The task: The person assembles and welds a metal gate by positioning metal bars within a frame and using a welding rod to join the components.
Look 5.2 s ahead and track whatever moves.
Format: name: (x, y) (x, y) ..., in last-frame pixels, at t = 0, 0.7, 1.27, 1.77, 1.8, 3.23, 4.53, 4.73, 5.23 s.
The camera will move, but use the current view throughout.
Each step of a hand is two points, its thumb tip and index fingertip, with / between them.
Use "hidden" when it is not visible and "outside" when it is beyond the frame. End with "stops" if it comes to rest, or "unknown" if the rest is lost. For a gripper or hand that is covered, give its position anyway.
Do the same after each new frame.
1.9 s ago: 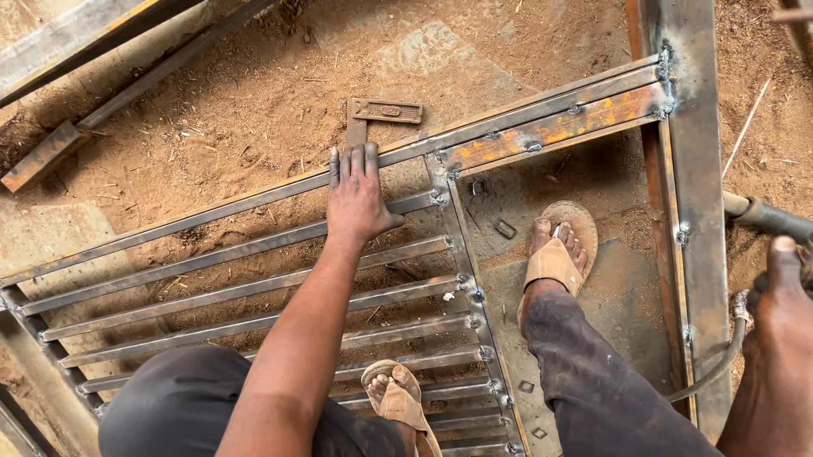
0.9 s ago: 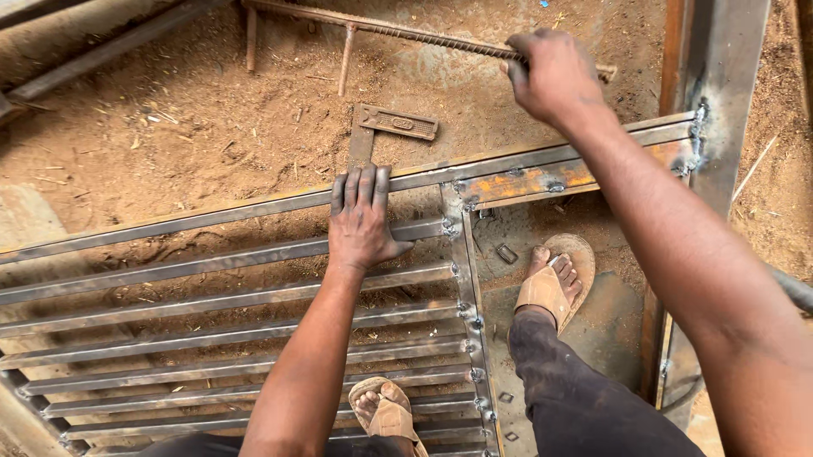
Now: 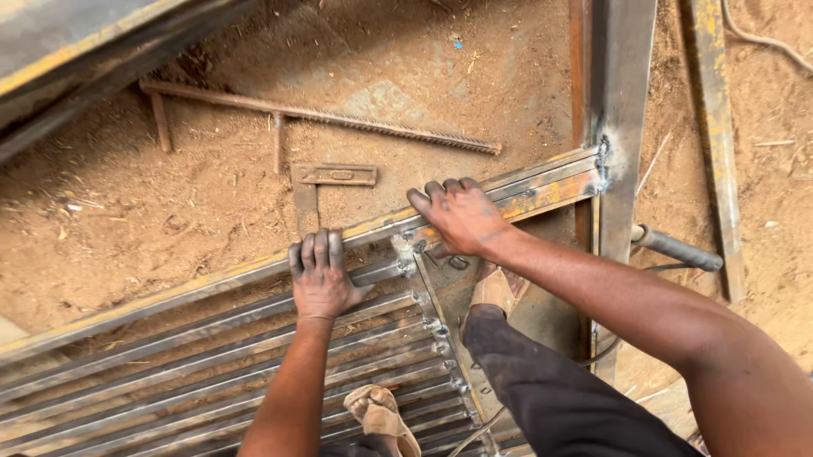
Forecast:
welding electrode holder with rod: (656, 241) (656, 241) (656, 241) (656, 241) (656, 241) (652, 254) (586, 355) (594, 364) (589, 353)
right hand: (437, 260)/(414, 194) (437, 259)/(416, 203) (487, 248)/(475, 205) (467, 217)/(457, 191) (468, 218)/(458, 192) (654, 260)/(682, 246) (538, 359)/(561, 324) (544, 362)/(569, 330) (539, 357)/(562, 328)

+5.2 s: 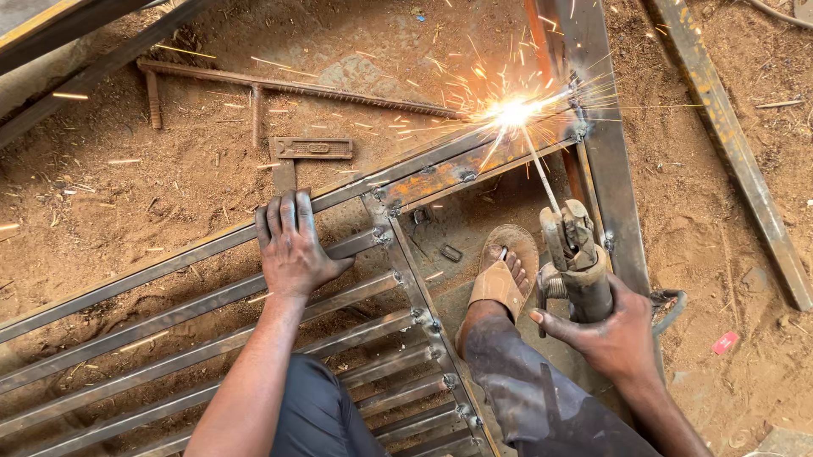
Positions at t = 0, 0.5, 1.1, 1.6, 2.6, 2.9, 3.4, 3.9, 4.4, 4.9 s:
welding electrode holder with rod: (581, 264) (578, 262) (578, 259) (578, 254) (540, 281) (517, 277) (510, 272) (509, 269) stops
right hand: (537, 317)/(564, 286) (539, 318)/(565, 285) (541, 317)/(563, 282) (541, 315)/(562, 281) (518, 342)/(542, 297) (505, 342)/(524, 296) (502, 337)/(518, 292) stops

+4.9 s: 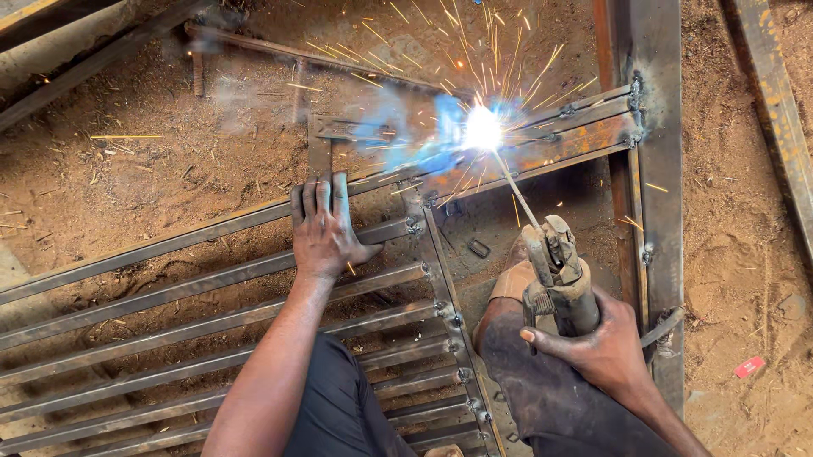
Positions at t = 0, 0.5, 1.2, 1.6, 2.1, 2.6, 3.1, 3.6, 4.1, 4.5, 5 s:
welding electrode holder with rod: (567, 277) (567, 274) (622, 284) (582, 261) (492, 261) (507, 259) (503, 261) (492, 277) (477, 277) stops
left hand: (382, 243)/(335, 173) (379, 246)/(336, 172) (348, 226)/(314, 174) (263, 226)/(245, 203) (254, 221)/(244, 202) (274, 213)/(255, 206) (278, 209)/(261, 211) (282, 207)/(265, 207) (279, 207)/(262, 211) (280, 205)/(263, 211) (240, 177)/(244, 206)
right hand: (531, 337)/(550, 295) (533, 338)/(549, 297) (575, 340)/(591, 280) (559, 328)/(566, 269) (483, 340)/(489, 250) (491, 323)/(501, 246) (490, 326)/(486, 257) (480, 338)/(487, 266) (460, 336)/(471, 267) (460, 334)/(468, 259) (459, 333)/(467, 261)

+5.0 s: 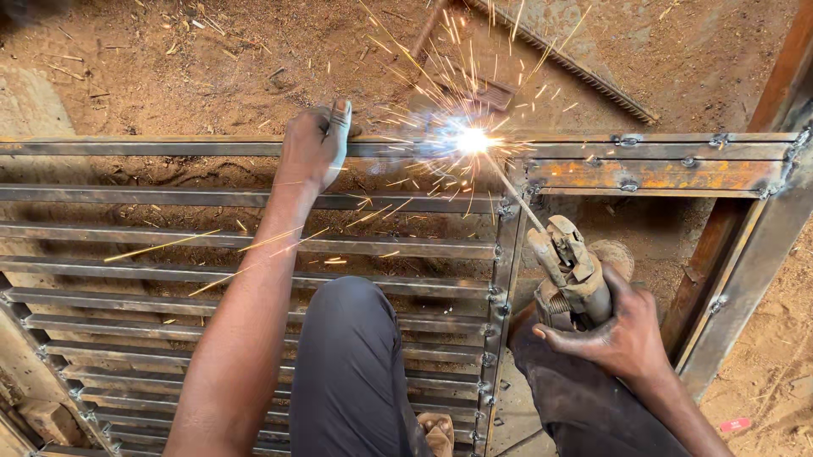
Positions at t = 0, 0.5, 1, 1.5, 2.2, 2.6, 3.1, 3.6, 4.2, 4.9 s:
welding electrode holder with rod: (579, 275) (579, 272) (581, 269) (582, 268) (637, 279) (596, 276) (443, 204) (477, 204) (443, 202) (438, 204)
left hand: (351, 99)/(336, 130) (334, 96)/(333, 142) (332, 99)/(348, 130) (333, 98)/(353, 132) (325, 158)/(311, 132) (185, 152)/(166, 133) (194, 145)/(180, 137) (283, 150)/(259, 140) (285, 146)/(264, 139) (210, 89)/(235, 117)
right hand: (541, 330)/(569, 262) (543, 330)/(572, 261) (542, 326)/(571, 259) (543, 328)/(571, 258) (593, 344)/(602, 276) (517, 305)/(521, 223) (449, 279)/(455, 199) (464, 282)/(475, 186) (438, 271)/(451, 198) (430, 271)/(446, 195)

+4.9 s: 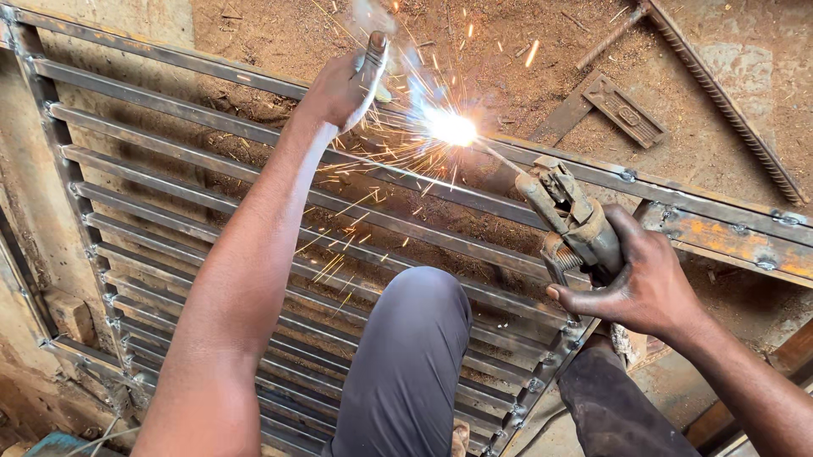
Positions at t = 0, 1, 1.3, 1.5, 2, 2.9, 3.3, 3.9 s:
welding electrode holder with rod: (582, 228) (579, 229) (579, 228) (578, 228) (577, 230) (642, 191) (496, 129) (368, 61)
left hand: (378, 45)/(370, 77) (361, 52)/(375, 83) (364, 54)/(366, 88) (360, 61)/(375, 89) (361, 66)/(365, 81) (336, 117)/(294, 79) (325, 82)/(318, 78) (338, 88)/(326, 83)
right hand: (555, 294)/(588, 221) (558, 295)/(587, 217) (559, 294)/(586, 215) (555, 293)/(587, 212) (555, 293)/(585, 215) (603, 275)/(623, 185) (473, 231)/(490, 118) (352, 157)/(376, 68)

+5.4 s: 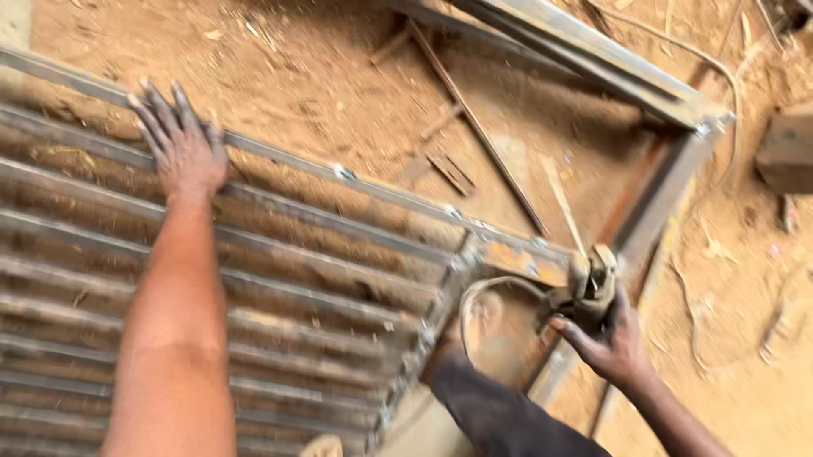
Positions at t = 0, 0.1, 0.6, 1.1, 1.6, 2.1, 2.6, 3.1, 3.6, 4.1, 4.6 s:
welding electrode holder with rod: (592, 289) (628, 338) (511, 345) (181, 366) hidden outside outside outside outside outside outside
left hand: (237, 132)/(206, 92) (268, 151)/(231, 115) (184, 338)/(105, 306) unknown
right hand: (558, 325)/(584, 279) (603, 370)/(627, 351) outside/(707, 428) outside unknown

